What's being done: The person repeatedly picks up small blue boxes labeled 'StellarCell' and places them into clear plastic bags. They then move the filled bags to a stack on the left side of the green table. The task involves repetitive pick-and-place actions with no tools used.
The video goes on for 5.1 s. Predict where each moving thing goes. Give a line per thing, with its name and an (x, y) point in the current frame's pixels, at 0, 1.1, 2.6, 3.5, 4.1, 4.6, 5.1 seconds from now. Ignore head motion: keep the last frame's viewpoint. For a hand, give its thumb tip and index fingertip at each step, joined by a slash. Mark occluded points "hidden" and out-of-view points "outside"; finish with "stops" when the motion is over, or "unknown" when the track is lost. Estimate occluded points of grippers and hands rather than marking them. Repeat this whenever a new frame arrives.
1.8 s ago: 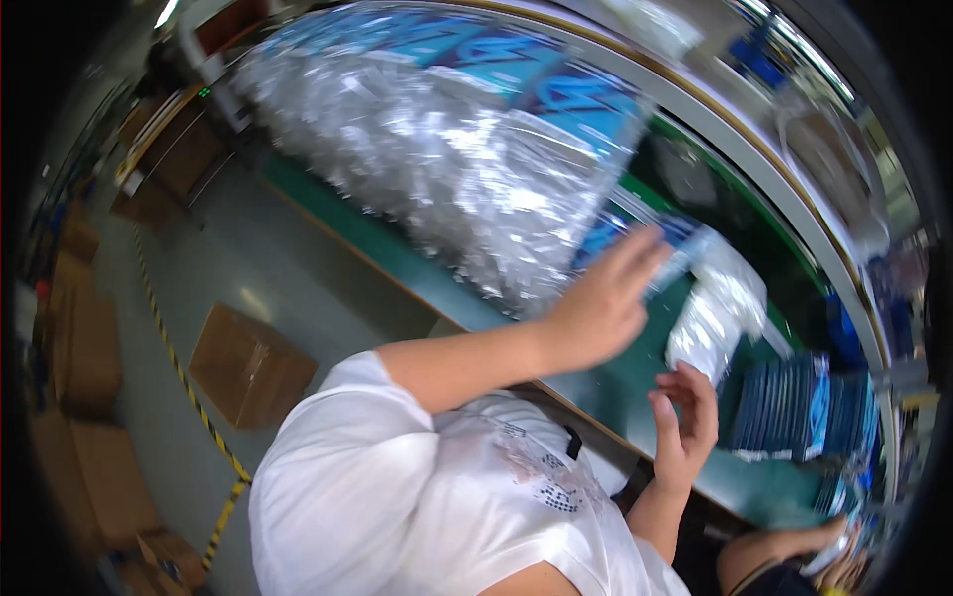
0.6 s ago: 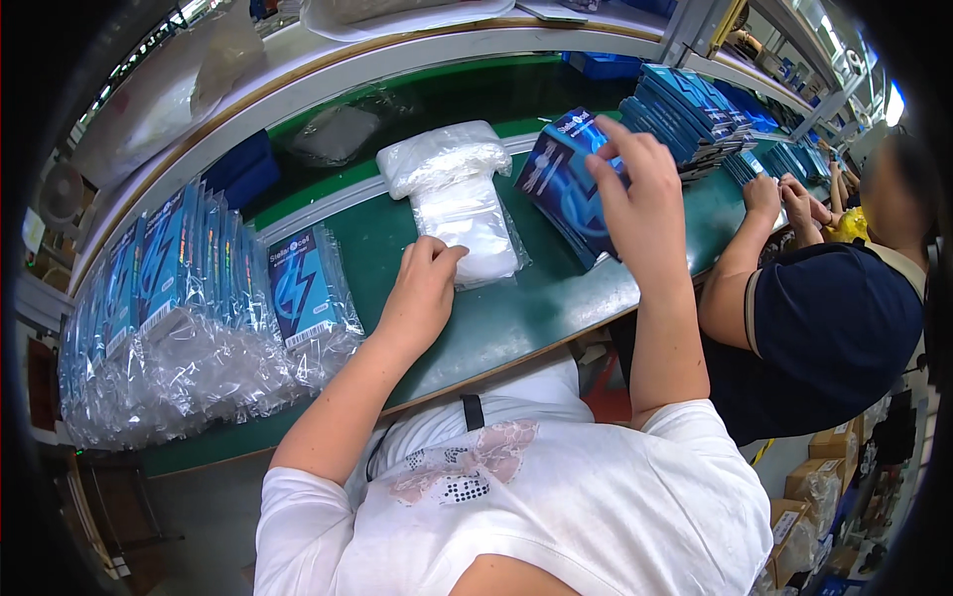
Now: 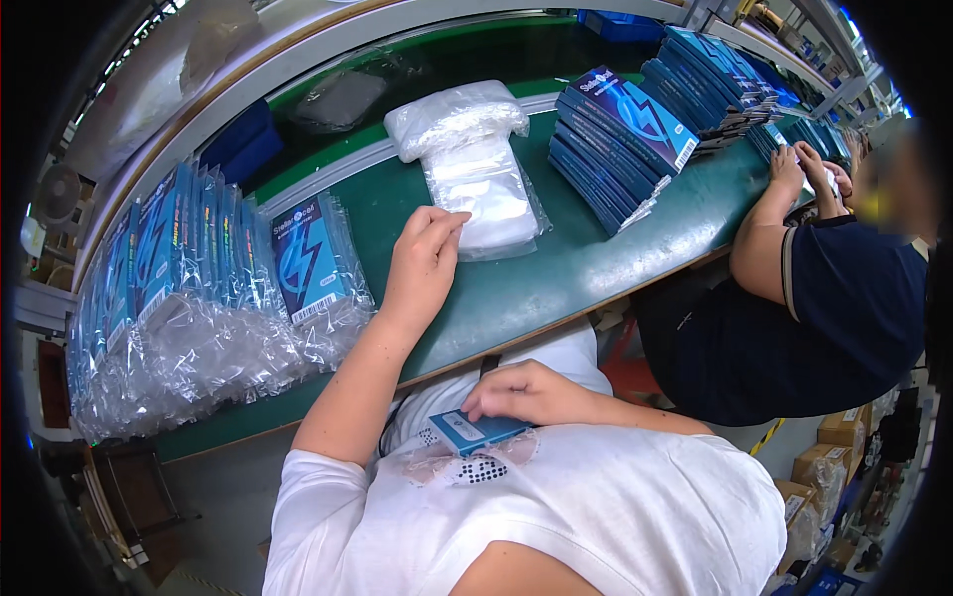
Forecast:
blue StellarCell box: (479, 428) (477, 271) (564, 274) (302, 253) stops
blue StellarCell box: (636, 115) (636, 115) (636, 115) (629, 106) (560, 324) (533, 328) (479, 316)
clear plastic bag: (484, 198) (483, 187) (544, 278) (311, 270) stops
clear plastic bag: hidden hidden (481, 196) (481, 196) (485, 203) (482, 210) (463, 274)
left hand: (457, 232)/(467, 216) (441, 237)/(452, 215) (467, 261)/(494, 245) (461, 274)/(474, 253) (475, 274)/(478, 267) (456, 286)/(460, 272) (475, 298)/(468, 278)
right hand: (480, 415)/(471, 415) (499, 256)/(465, 220) (561, 270)/(543, 257) (612, 119)/(644, 67) (568, 298)/(537, 272) (539, 300)/(522, 278) (495, 318)/(503, 324)

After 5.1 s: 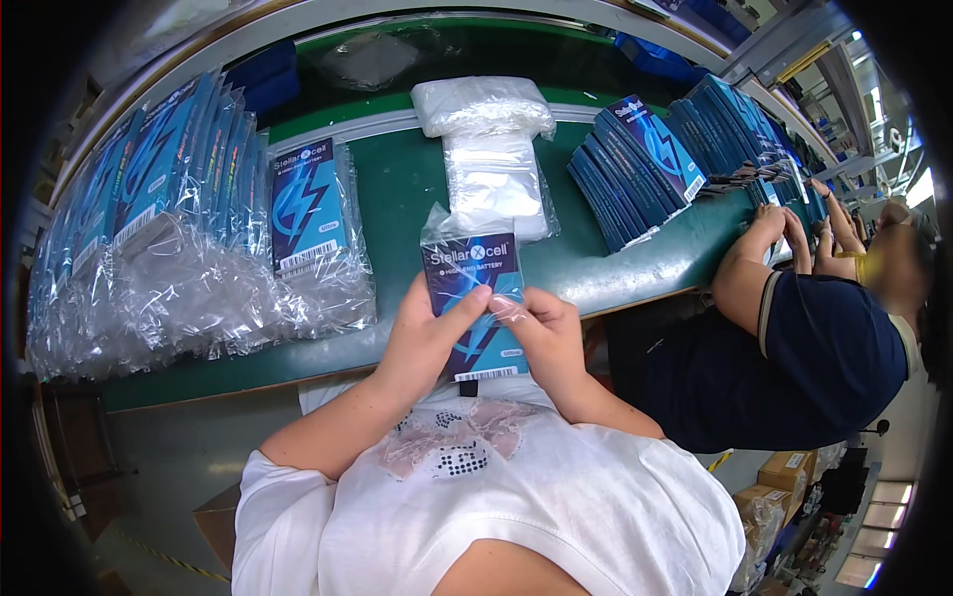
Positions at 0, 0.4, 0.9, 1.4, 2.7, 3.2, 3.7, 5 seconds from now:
blue StellarCell box: (476, 305) (541, 166) (449, 217) (325, 197) stops
blue StellarCell box: (658, 148) (658, 148) (658, 148) (658, 148) (513, 280) (525, 279) (515, 291) (466, 236)
clear plastic bag: (472, 261) (546, 197) (438, 239) (307, 220) stops
clear plastic bag: (497, 182) (497, 182) (497, 182) (497, 182) (498, 179) (505, 178) (508, 182) (456, 213)
left hand: (481, 287)/(473, 266) (521, 320)/(533, 288) (410, 255)/(418, 179) (413, 231)/(409, 180) (457, 224)/(459, 218) (460, 241)/(475, 221) (469, 233)/(487, 218) (447, 216)/(453, 197)
right hand: (493, 311)/(497, 318) (567, 282)/(584, 232) (456, 376)/(455, 283) (629, 171)/(661, 127) (524, 258)/(500, 230) (549, 255)/(510, 234) (540, 263)/(500, 242) (489, 311)/(513, 208)

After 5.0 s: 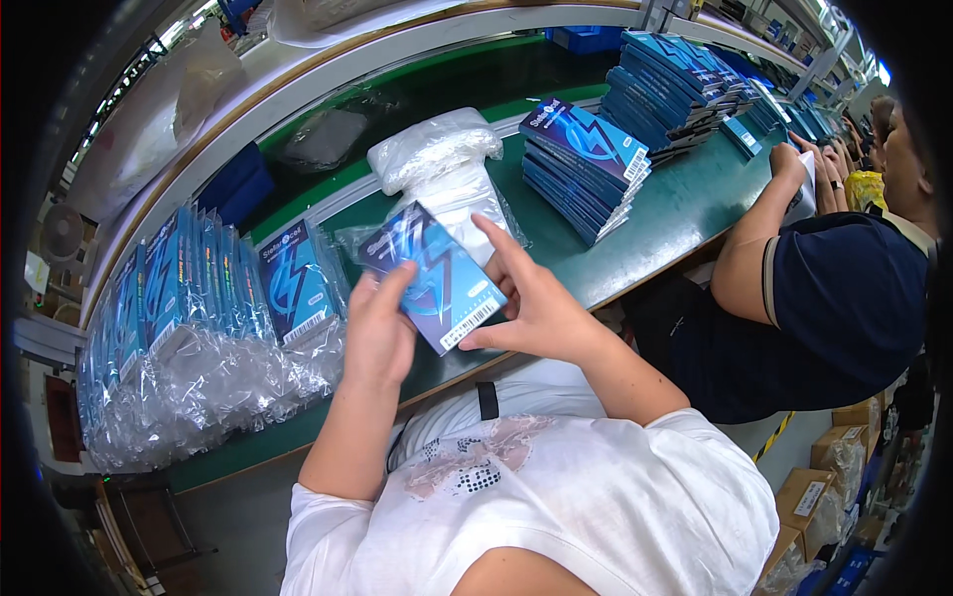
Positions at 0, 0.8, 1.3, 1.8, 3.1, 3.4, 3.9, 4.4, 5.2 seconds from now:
blue StellarCell box: (432, 277) (288, 239) (287, 282) (287, 282) (287, 282) (287, 282) (287, 282) (287, 282) hidden
blue StellarCell box: (585, 139) (585, 139) (585, 139) (568, 178) (493, 293) (477, 280) (465, 213) (444, 263) (279, 278)
clear plastic bag: (414, 261) (291, 254) (298, 300) (298, 300) (298, 300) (298, 300) (298, 300) (298, 300) hidden
clear plastic bag: (465, 201) (465, 201) (465, 201) (464, 220) (458, 214) (468, 239) (470, 236) (429, 282) (292, 296)
left hand: (409, 265)/(414, 246) (309, 292)/(274, 236) (467, 310)/(475, 290) (439, 265)/(448, 254) (421, 275)/(426, 260) (438, 268)/(430, 252) (464, 286)/(483, 271) (394, 304)/(410, 249) (449, 282)/(457, 261)
right hand: (469, 339)/(466, 239) (468, 363)/(421, 323) (572, 147)/(602, 89) (575, 210)/(560, 149) (497, 273)/(479, 245) (494, 264)/(499, 280) (499, 277)/(498, 211) (448, 411)/(402, 391) (561, 161)/(584, 113)

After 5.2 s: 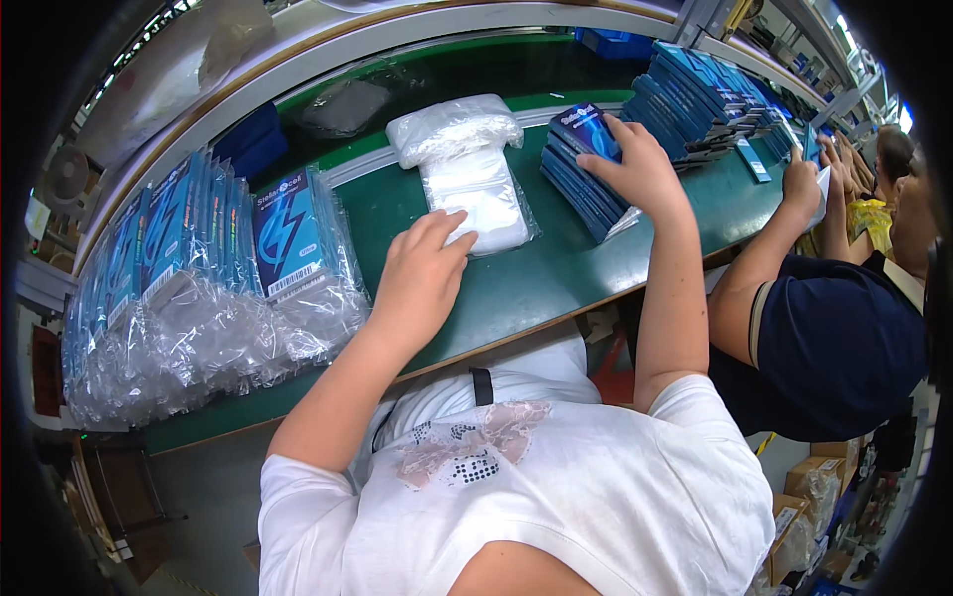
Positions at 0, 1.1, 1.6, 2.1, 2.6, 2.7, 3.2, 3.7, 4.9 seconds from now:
blue StellarCell box: (603, 146) (522, 295) (490, 284) (499, 268) (461, 222) (494, 171) (478, 254) (298, 226) (285, 235)
blue StellarCell box: hidden (609, 155) (609, 155) (609, 155) (609, 155) (609, 155) (609, 155) (609, 155) (500, 294)
clear plastic bag: (476, 201) (477, 204) (475, 194) (489, 232) (458, 209) (496, 196) (463, 269) (321, 253) (298, 259)
left hand: (459, 261)/(470, 241) (457, 238)/(464, 219) (439, 247)/(448, 232) (461, 259)/(456, 239) (448, 245)/(463, 238) (480, 266)/(503, 261) (427, 289)/(450, 237) (328, 246)/(291, 200) (441, 253)/(449, 239)
right hand: (582, 158)/(610, 116) (546, 317)/(533, 272) (497, 259)/(473, 236) (510, 253)/(519, 249) (479, 277)/(493, 199) (513, 255)/(517, 204) (439, 425)/(400, 398) (573, 182)/(568, 165) (506, 267)/(483, 244)

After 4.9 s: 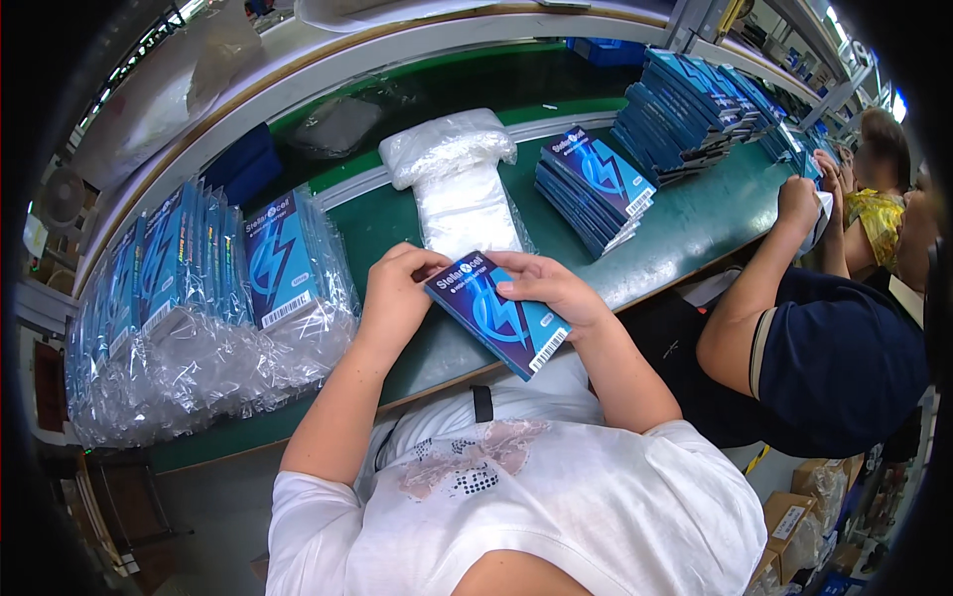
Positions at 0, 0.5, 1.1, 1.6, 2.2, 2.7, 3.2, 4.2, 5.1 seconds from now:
blue StellarCell box: (497, 313) (515, 279) (507, 178) (495, 260) (275, 252) stops
blue StellarCell box: (599, 173) (599, 173) (599, 173) (599, 173) (599, 173) (584, 199) (503, 339) (504, 305) (451, 211)
clear plastic bag: (468, 215) (490, 240) (522, 202) (484, 281) (305, 276) (285, 276) stops
clear plastic bag: hidden hidden (460, 215) (460, 215) (460, 215) (469, 222) (468, 222) (471, 217) (444, 196)
left hand: (437, 273)/(444, 259) (479, 278)/(463, 254) (504, 277)/(524, 273) (462, 280)/(480, 237) (312, 272)/(276, 230) (446, 273)/(457, 254) (455, 265)/(457, 247) (431, 258)/(434, 244) (453, 259)/(469, 241)
right hand: (502, 287)/(480, 263) (537, 268)/(548, 274) (573, 241)/(575, 202) (465, 454)/(421, 446) (579, 180)/(584, 153) (568, 201)/(593, 158) (508, 304)/(477, 277) (510, 274)/(491, 254) (484, 280)/(493, 187)

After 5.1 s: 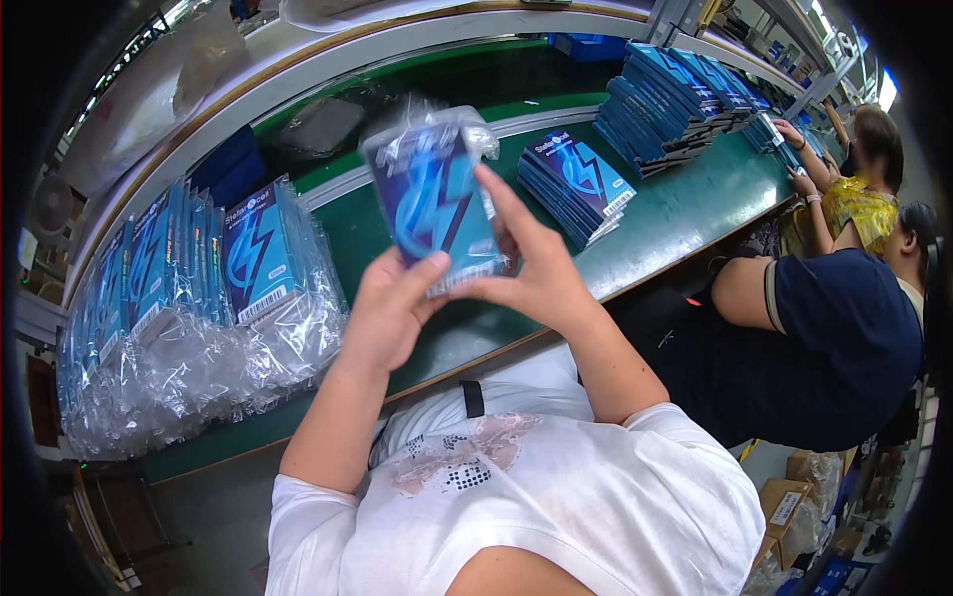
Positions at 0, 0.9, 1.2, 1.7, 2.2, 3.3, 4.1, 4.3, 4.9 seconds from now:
blue StellarCell box: (436, 206) (251, 246) (256, 246) (256, 246) (256, 246) (256, 246) (256, 246) hidden hidden
blue StellarCell box: (579, 173) (579, 173) (579, 173) (582, 238) (483, 324) (449, 227) (254, 209) (254, 232) (246, 251)
blue StellarCell box: hidden hidden hidden (571, 170) (571, 170) (571, 170) (571, 170) (561, 178) (539, 208)
clear plastic bag: (429, 191) (284, 275) (282, 269) (282, 269) (282, 269) (282, 269) (282, 269) hidden hidden
clear plastic bag: hidden (456, 225) (456, 225) (456, 220) (454, 217) (447, 228) (257, 227) (284, 263) (265, 277)
left hand: (439, 253)/(454, 235) (275, 277)/(251, 229) (407, 292)/(409, 251) (442, 276)/(447, 267) (433, 274)/(436, 265) (457, 285)/(468, 258) (274, 261)/(241, 199) (286, 263)/(248, 217) (441, 308)/(446, 279)
right hand: (470, 273)/(477, 180) (503, 259)/(491, 226) (566, 169)/(593, 128) (590, 218)/(558, 196) (495, 297)/(467, 278) (475, 293)/(485, 204) (525, 173)/(554, 121) (525, 189)/(562, 138) (523, 237)/(538, 159)

